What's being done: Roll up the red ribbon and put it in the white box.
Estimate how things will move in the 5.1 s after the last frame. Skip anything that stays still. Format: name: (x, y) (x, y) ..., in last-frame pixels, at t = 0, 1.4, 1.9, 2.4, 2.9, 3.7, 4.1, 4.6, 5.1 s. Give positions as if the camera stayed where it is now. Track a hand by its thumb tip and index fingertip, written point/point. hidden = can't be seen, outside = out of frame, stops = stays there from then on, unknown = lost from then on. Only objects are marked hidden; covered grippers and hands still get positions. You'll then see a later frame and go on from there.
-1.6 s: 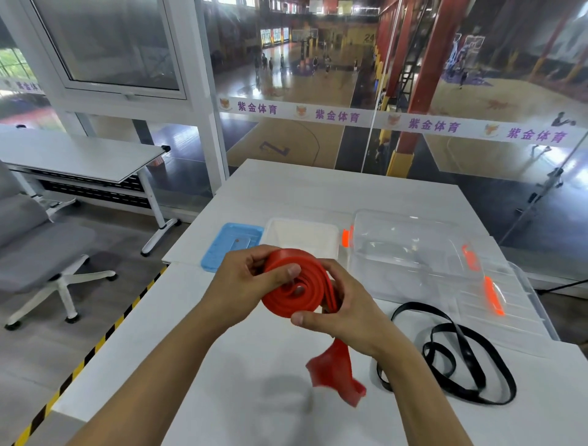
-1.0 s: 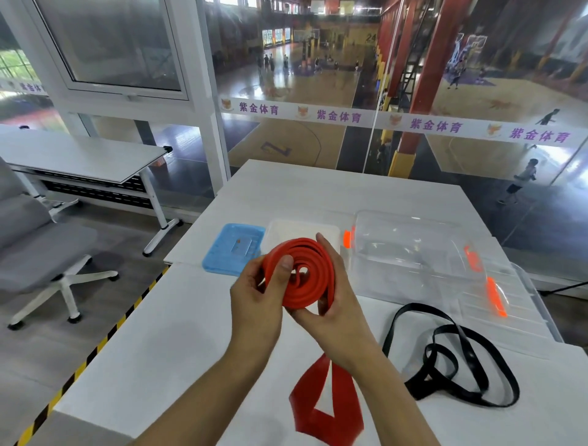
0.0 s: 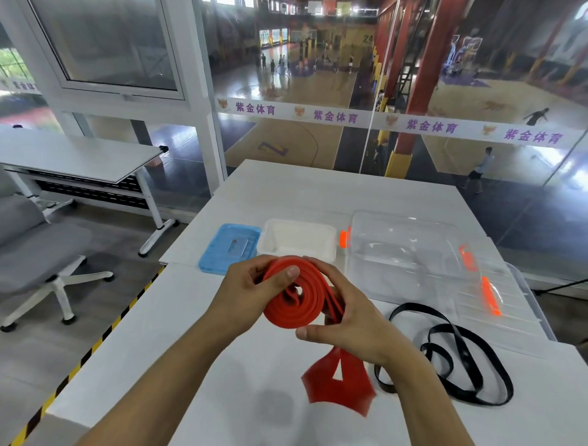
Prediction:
red ribbon: (296, 293) (289, 303) (280, 272) (251, 249) (236, 244) (279, 283) (287, 286) (294, 327) (294, 340)
left hand: (296, 268)/(299, 265) (296, 273)/(293, 270) (265, 239)/(263, 243) (223, 213)/(225, 222) (208, 214)/(213, 225) (279, 257)/(274, 244) (278, 252)/(279, 254) (294, 294)/(297, 288) (295, 311)/(298, 300)
right hand: (299, 333)/(302, 261) (295, 331)/(295, 274) (285, 310)/(291, 287) (304, 361)/(293, 334) (360, 308)/(359, 276) (290, 269)/(292, 240) (297, 273)/(293, 267) (289, 313)/(300, 303) (285, 326)/(297, 312)

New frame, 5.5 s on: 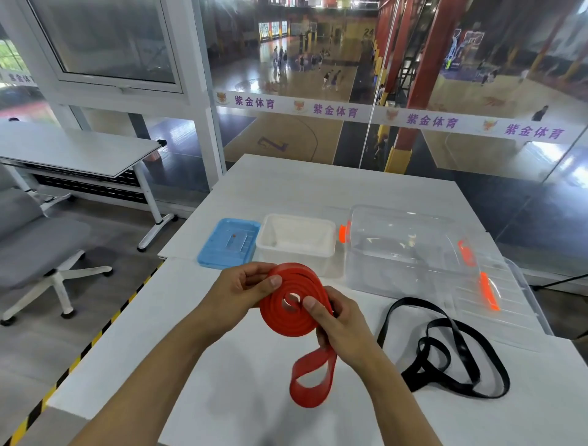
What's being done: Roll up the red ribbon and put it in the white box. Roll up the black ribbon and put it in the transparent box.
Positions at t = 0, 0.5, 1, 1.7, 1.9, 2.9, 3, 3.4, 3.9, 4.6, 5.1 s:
red ribbon: (294, 302) (294, 317) (327, 294) (325, 289) (310, 260) (297, 243) (295, 244) (294, 244) (300, 243) stops
black ribbon: (446, 349) (446, 349) (446, 349) (446, 349) (446, 349) (446, 349) (446, 349) (446, 349) (446, 349) (446, 349) (426, 363)
left hand: (279, 279)/(285, 270) (298, 300)/(300, 288) (317, 279)/(316, 274) (324, 278)/(314, 262) (305, 254)/(297, 242) (291, 241)/(282, 239) (289, 243)/(282, 240) (290, 244)/(283, 241) (290, 236)/(291, 231) (344, 304)/(349, 296) (397, 385)/(403, 366)
right hand: (300, 295)/(305, 304) (299, 311)/(310, 305) (339, 272)/(333, 274) (328, 265)/(336, 266) (325, 249)/(316, 243) (300, 239)/(305, 238) (301, 242)/(304, 241) (301, 243)/(304, 238) (306, 238)/(306, 227) (371, 298)/(371, 282) (431, 376)/(430, 359)

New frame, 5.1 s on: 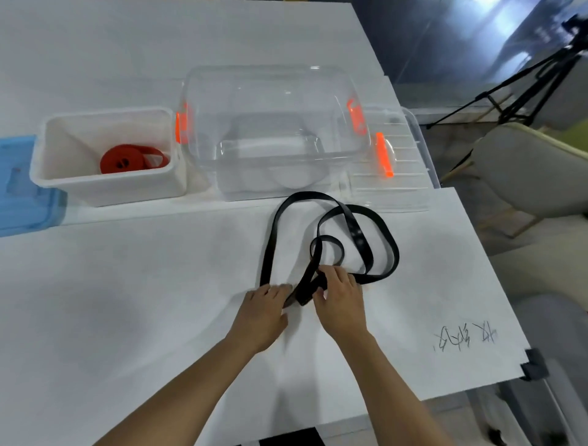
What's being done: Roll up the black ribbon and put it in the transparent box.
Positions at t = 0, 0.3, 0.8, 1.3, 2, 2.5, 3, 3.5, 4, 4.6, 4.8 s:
black ribbon: (329, 248) (324, 248) (327, 256) (319, 259) (252, 203) (203, 129) outside (71, 38) (149, 109) (99, 39) (118, 93)
left hand: (285, 313)/(291, 287) (282, 307)/(281, 308) (222, 283)/(218, 288) (178, 265)/(195, 257) outside unknown
right hand: (320, 290)/(320, 269) (324, 300)/(321, 278) (385, 328)/(377, 305) (204, 337)/(226, 248) (205, 153)/(164, 152) unknown

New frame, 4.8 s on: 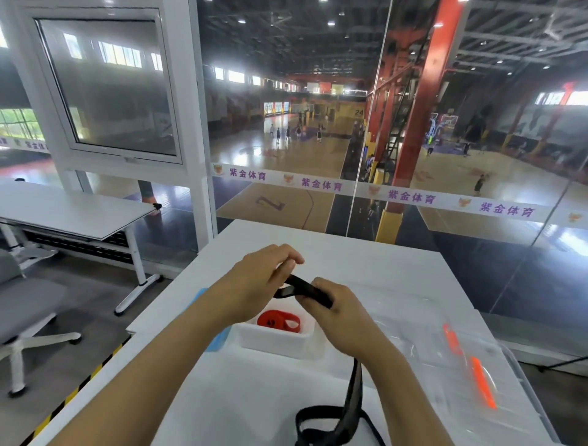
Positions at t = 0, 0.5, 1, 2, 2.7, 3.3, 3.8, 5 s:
black ribbon: (308, 291) (329, 412) (322, 395) (326, 422) (309, 347) (313, 369) (323, 356) (321, 373)
left hand: (293, 259)/(300, 265) (300, 331)/(296, 336) (301, 300)/(299, 310) (304, 346)/(313, 336) (316, 341)/(318, 334) (312, 362)/(316, 353) (316, 347)/(319, 342) (322, 359)/(329, 359)
right hand: (299, 294)/(311, 308) (310, 354)/(308, 349) (315, 314)/(316, 309) (303, 350)/(294, 326) (296, 363)/(312, 325) (303, 379)/(304, 331) (313, 364)/(319, 332) (314, 385)/(316, 335)

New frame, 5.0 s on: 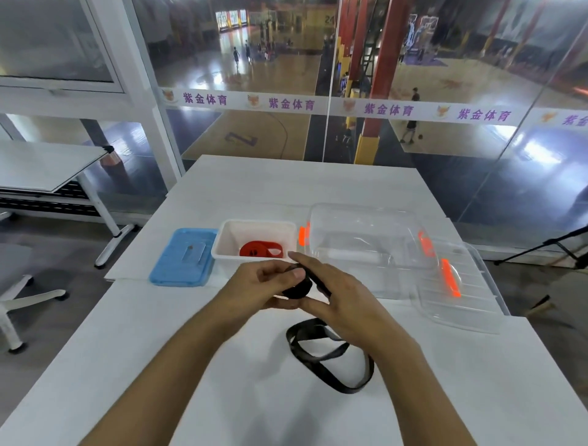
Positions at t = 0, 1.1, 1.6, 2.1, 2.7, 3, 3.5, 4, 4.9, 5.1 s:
black ribbon: (300, 283) (297, 274) (292, 277) (293, 267) (286, 287) (282, 270) (290, 281) (288, 291) (288, 266) (291, 259)
left hand: (299, 270)/(307, 269) (291, 259)/(296, 261) (293, 270)/(291, 257) (288, 252)/(287, 253) (288, 282)/(293, 273) (282, 263)/(283, 253) (286, 268)/(295, 272) (280, 275)/(290, 277) (291, 263)/(289, 250) (294, 252)/(288, 244)
right hand: (294, 295)/(292, 249) (287, 285)/(291, 245) (288, 286)/(304, 280) (276, 281)/(293, 245) (277, 302)/(287, 273) (281, 284)/(298, 271) (279, 296)/(286, 253) (277, 313)/(277, 262) (281, 290)/(301, 268) (275, 271)/(300, 245)

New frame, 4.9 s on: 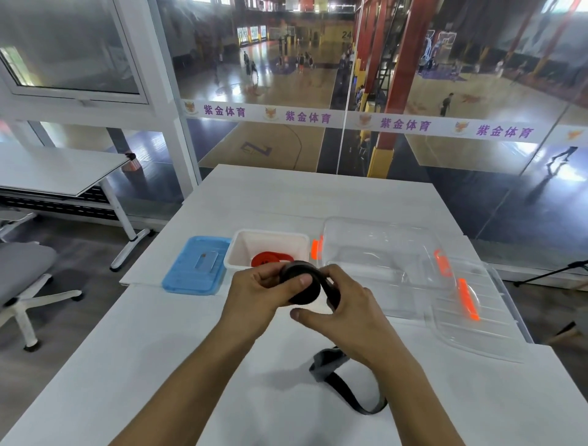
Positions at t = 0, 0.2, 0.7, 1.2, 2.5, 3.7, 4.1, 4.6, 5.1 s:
black ribbon: (302, 283) (306, 276) (307, 307) (305, 299) (305, 313) (300, 310) (298, 285) (305, 302) (303, 298)
left hand: (305, 280)/(304, 267) (309, 270)/(303, 260) (310, 296)/(316, 290) (310, 290)/(310, 276) (308, 301)/(317, 291) (320, 291)/(323, 286) (301, 263)/(302, 258) (310, 282)/(312, 272) (311, 289)/(310, 277)
right hand: (295, 308)/(315, 285) (289, 288)/(315, 262) (298, 326)/(297, 274) (294, 327)/(311, 280) (302, 338)/(304, 281) (289, 337)/(294, 261) (284, 313)/(313, 260) (293, 327)/(302, 265) (299, 326)/(307, 277)

